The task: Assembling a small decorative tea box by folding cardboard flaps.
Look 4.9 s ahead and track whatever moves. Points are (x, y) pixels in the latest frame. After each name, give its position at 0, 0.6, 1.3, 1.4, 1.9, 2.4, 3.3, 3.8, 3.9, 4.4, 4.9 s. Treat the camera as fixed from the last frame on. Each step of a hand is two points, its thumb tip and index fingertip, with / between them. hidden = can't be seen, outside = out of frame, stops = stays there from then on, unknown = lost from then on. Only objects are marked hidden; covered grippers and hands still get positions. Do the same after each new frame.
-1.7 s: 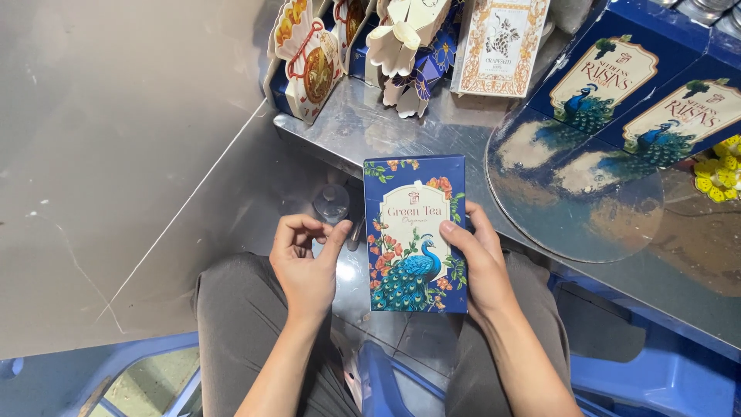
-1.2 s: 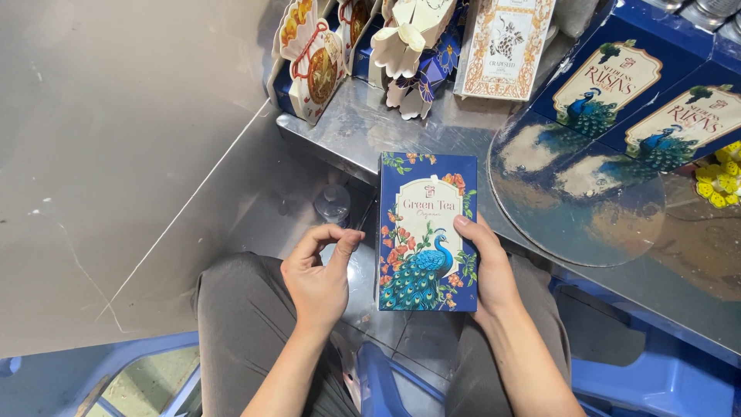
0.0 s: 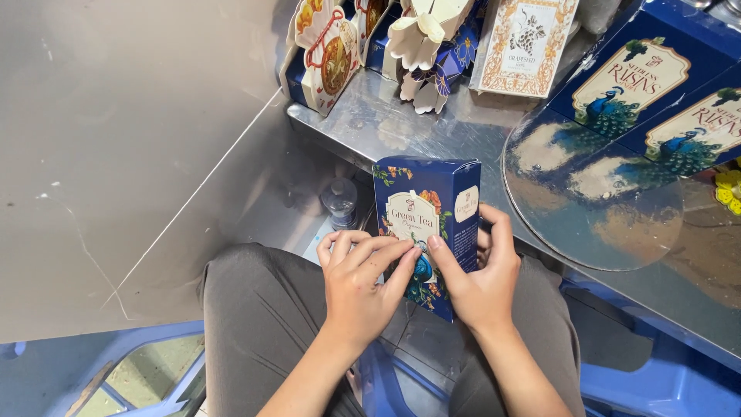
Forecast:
blue peacock Green Tea box: (426, 235) (435, 231) (459, 242) (476, 249) (506, 259) (525, 262) (523, 264) (508, 260) (507, 261) (519, 260) hidden
left hand: (413, 249)/(414, 246) (418, 246)/(421, 244) (475, 281)/(406, 184) (491, 293)/(444, 197) (489, 262)/(489, 245) (512, 269)/(505, 268) (517, 278)/(513, 263) (460, 273)/(467, 283) (485, 264)/(467, 282) (516, 266)/(506, 270) (471, 231)/(488, 237)
right hand: (431, 240)/(467, 206) (437, 245)/(467, 221) (520, 234)/(463, 206) (535, 245)/(464, 215) (530, 250)/(489, 219) (538, 254)/(502, 224) (575, 253)/(508, 215) (532, 248)/(488, 223) (532, 247)/(487, 227) (563, 250)/(507, 218) unknown

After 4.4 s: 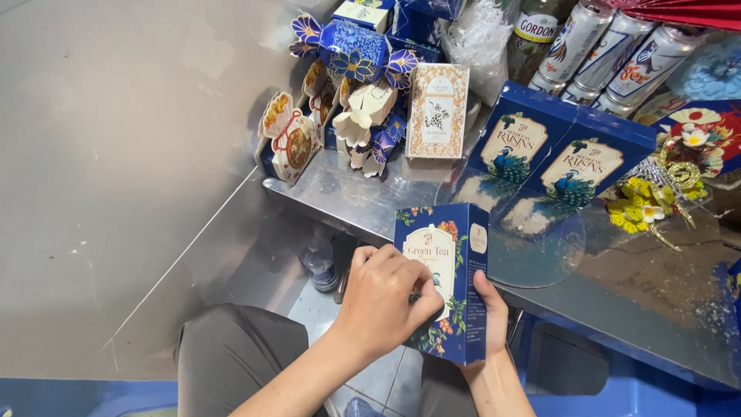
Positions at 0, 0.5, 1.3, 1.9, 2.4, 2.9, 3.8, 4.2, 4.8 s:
blue peacock Green Tea box: (440, 281) hidden hidden (450, 295) (444, 295) stops
left hand: (427, 281)/(422, 286) (392, 259)/(405, 262) (409, 287)/(416, 257) (416, 283)/(424, 277) (426, 287)/(429, 280) (425, 289)/(424, 293) (424, 288)/(421, 283) stops

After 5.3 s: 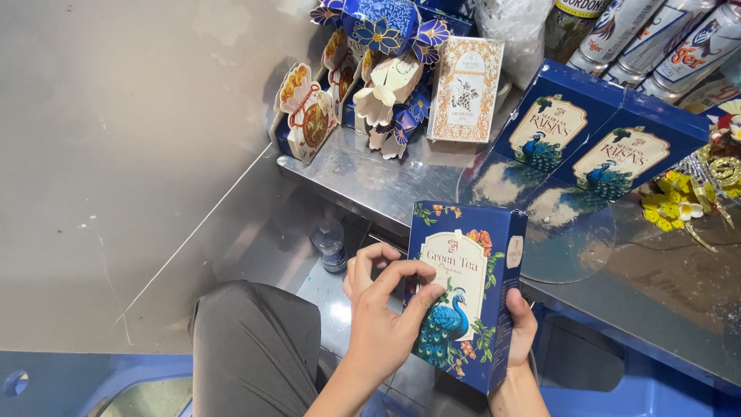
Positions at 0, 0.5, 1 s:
left hand: (440, 287)/(432, 277) (426, 280)/(427, 284) (346, 252)/(362, 274)
right hand: (510, 290)/(460, 258) (492, 292)/(452, 265) (525, 276)/(475, 246)

